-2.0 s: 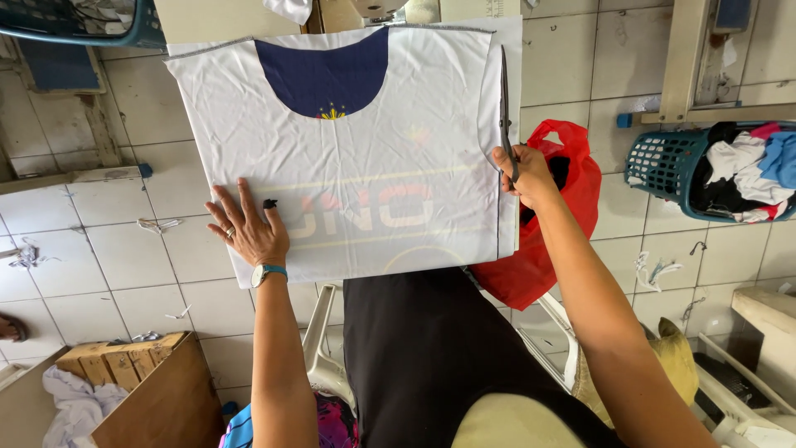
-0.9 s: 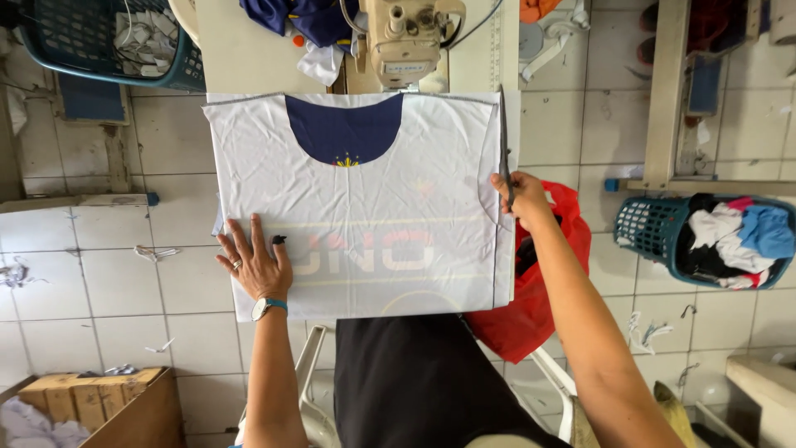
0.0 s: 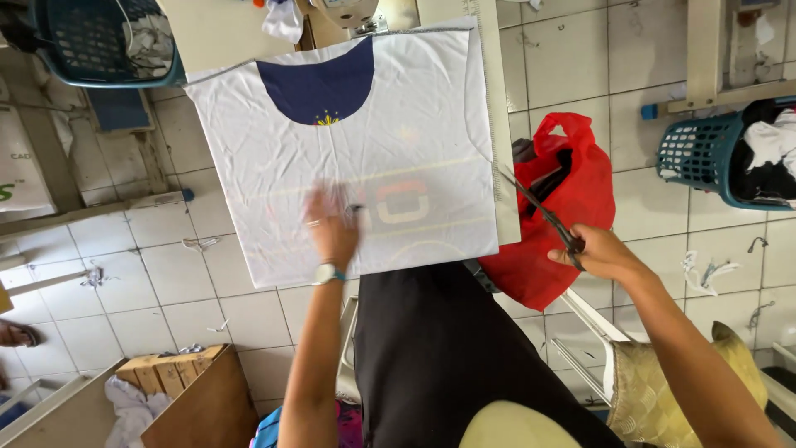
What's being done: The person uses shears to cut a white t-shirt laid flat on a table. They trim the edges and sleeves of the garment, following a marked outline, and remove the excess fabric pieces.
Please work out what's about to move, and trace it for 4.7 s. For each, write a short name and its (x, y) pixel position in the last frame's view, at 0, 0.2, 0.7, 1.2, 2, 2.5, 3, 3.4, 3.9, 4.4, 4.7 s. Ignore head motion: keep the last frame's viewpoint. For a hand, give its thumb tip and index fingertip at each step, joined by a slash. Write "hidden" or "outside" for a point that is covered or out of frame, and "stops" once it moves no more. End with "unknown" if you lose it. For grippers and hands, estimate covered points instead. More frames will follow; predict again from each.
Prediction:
large dark metal shears: (545, 214) (541, 203) (546, 192) (540, 197) (539, 207) (541, 210) (517, 199) (511, 204) (488, 197) (482, 201) (470, 188)
left hand: (357, 204)/(339, 182) (451, 184)/(458, 167) (462, 162)/(476, 158) (455, 162)/(471, 159) (345, 197)/(341, 180) (355, 199)/(343, 182) stops
right hand: (549, 258)/(574, 255) (550, 254)/(582, 242) (576, 238)/(584, 227) (554, 241)/(590, 227) (553, 243)/(574, 236) (555, 246)/(574, 240) (523, 234)/(546, 231) (517, 239)/(536, 239) (487, 229)/(510, 234) (477, 232)/(500, 240) (460, 217)/(484, 230)

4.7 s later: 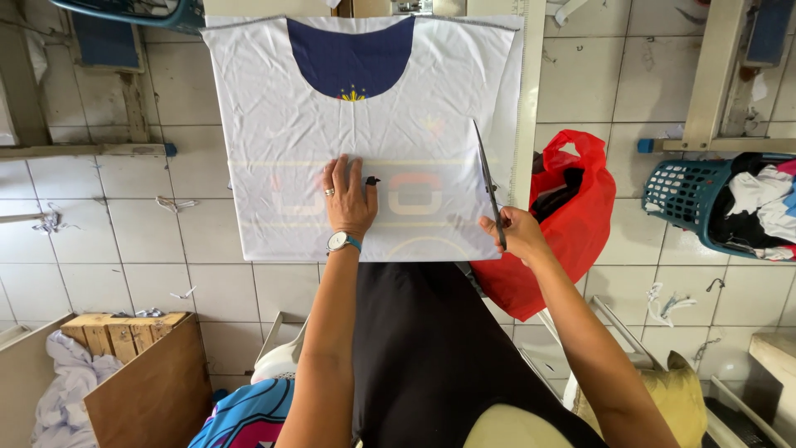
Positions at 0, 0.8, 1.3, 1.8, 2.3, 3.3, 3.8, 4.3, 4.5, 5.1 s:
large dark metal shears: (491, 188) (482, 179) (477, 169) (472, 147) (468, 148) (462, 119) (463, 100) (466, 84) stops
right hand: (476, 215)/(497, 232) (467, 204)/(483, 224) (461, 191)/(476, 212) (454, 166)/(467, 192) (450, 167)/(460, 192) (442, 132)/(447, 164) (443, 110)/(442, 143) (445, 89)/(442, 125) (442, 91)/(444, 128) (450, 89)/(446, 122)

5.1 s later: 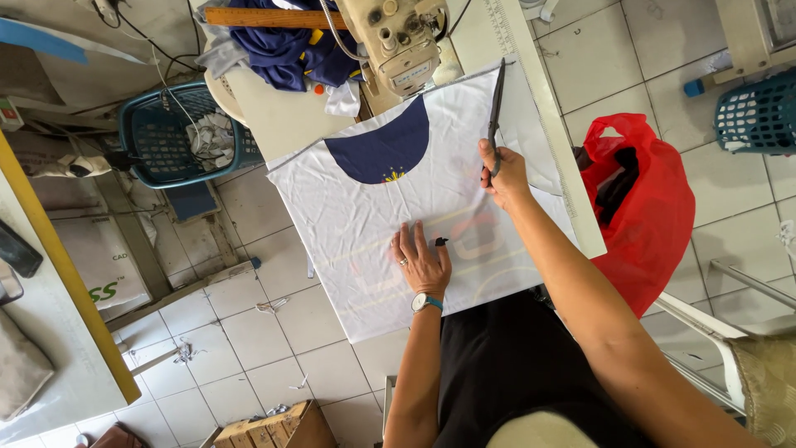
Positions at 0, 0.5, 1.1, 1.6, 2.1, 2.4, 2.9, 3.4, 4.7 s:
white t-shirt with navy neck panel: (415, 207) (415, 207) (415, 207) (415, 207) (415, 207) (415, 207) (429, 209) (435, 214) (437, 212)
large dark metal shears: (494, 124) (634, 130) (704, 264) (730, 251) (650, 216) (573, 247) (549, 269) (545, 281) (526, 64)
curved white and navy fabric scrap: hidden (526, 140) (522, 132) (542, 153) (504, 305) (413, 343) hidden hidden hidden
left hand: (439, 240)/(418, 223) (440, 241)/(419, 221) (538, 191)/(557, 166) (613, 212)/(624, 199) (480, 326)/(474, 325) (405, 384)/(397, 384) (338, 349)/(333, 338) (346, 346)/(347, 337) (341, 330)/(337, 325)
right hand: (479, 137)/(486, 164) (608, 157)/(604, 179) (680, 273)/(683, 292) (699, 266)/(699, 284) (619, 245)/(637, 251) (558, 277)/(578, 284) (527, 285)/(554, 280) (531, 289)/(557, 292) (512, 102)/(531, 108)

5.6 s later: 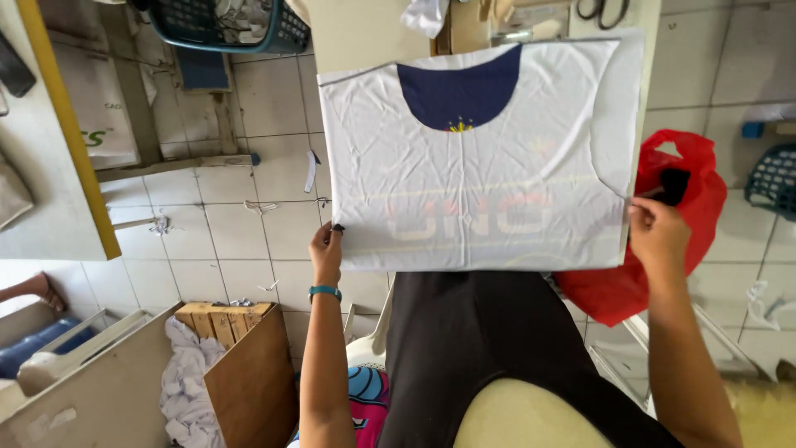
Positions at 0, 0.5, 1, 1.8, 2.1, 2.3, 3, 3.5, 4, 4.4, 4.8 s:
white t-shirt with navy neck panel: (475, 162) (468, 165) (466, 208) (469, 326) (476, 320) (469, 325) (493, 182) (478, 157) (479, 162) stops
left hand: (337, 228)/(337, 222) (334, 232)/(334, 227) (283, 270)/(282, 264) (237, 386)/(249, 376) (234, 372)/(241, 358) (238, 361)/(239, 344) (302, 206)/(303, 198) (332, 204)/(337, 203) (335, 234)/(340, 235) (343, 242)/(341, 245) (334, 246)/(335, 247)
right hand: (634, 207)/(632, 201) (609, 214)/(617, 213) (662, 262)/(667, 260) (680, 389)/(675, 380) (680, 391)/(676, 380) (683, 381)/(679, 368) (690, 218)/(693, 211) (624, 217)/(641, 206) (613, 255)/(633, 233) (606, 264)/(619, 256) (615, 264)/(617, 266)

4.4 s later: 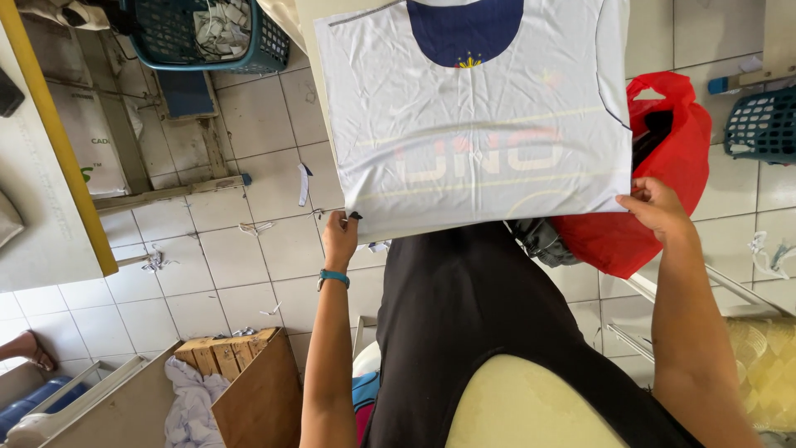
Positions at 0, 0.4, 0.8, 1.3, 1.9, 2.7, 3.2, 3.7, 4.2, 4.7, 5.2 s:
white t-shirt with navy neck panel: (479, 115) (477, 116) (468, 132) (469, 116) (458, 100) (464, 96) (463, 112) (456, 116) (446, 110) stops
large dark metal shears: outside outside outside outside outside outside (678, 154) (592, 280) (600, 246) stops
left hand: (352, 217)/(350, 222) (343, 224)/(344, 225) (340, 242)/(340, 242) (379, 146)/(374, 118) (383, 104)/(378, 71) (473, 193)/(470, 166) (552, 210)/(555, 211) (570, 196)/(572, 199) (576, 211)/(595, 194) (571, 212)/(588, 187) (571, 210)/(584, 186)
right hand: (617, 196)/(628, 188) (625, 198)/(627, 201) (611, 211)/(615, 213) (604, 149)/(614, 127) (549, 94)/(551, 67) outside (642, 191)/(653, 197) (595, 313)/(599, 325) (603, 273)/(611, 287) (592, 268)/(603, 281) (592, 270)/(610, 281)

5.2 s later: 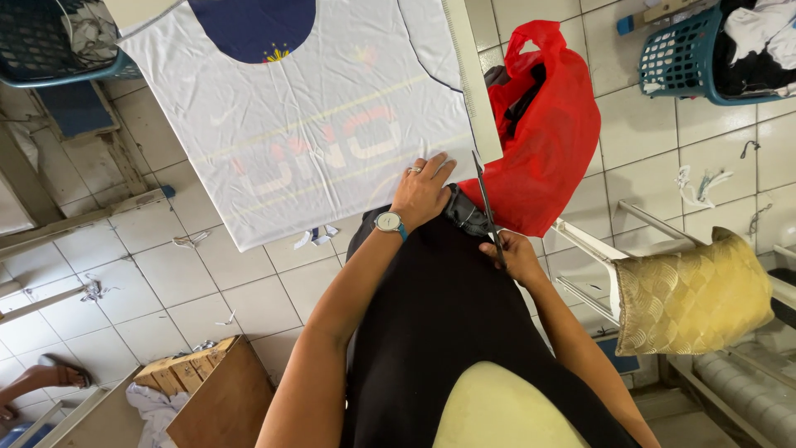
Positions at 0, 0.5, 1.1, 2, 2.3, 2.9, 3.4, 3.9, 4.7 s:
large dark metal shears: (489, 214) (482, 191) (489, 192) (487, 172) (488, 174) (483, 163) (483, 154) (474, 129) (472, 115)
left hand: (447, 188)/(454, 161) (374, 150)/(371, 126) (351, 146)/(347, 120) stops
right hand: (478, 245)/(498, 254) (470, 222)/(487, 232) (472, 223)/(490, 232) (466, 200)/(488, 210) (467, 198)/(487, 211) (461, 188)/(484, 197) (463, 177)/(482, 190) (451, 151)/(475, 165) (450, 136)/(472, 153)

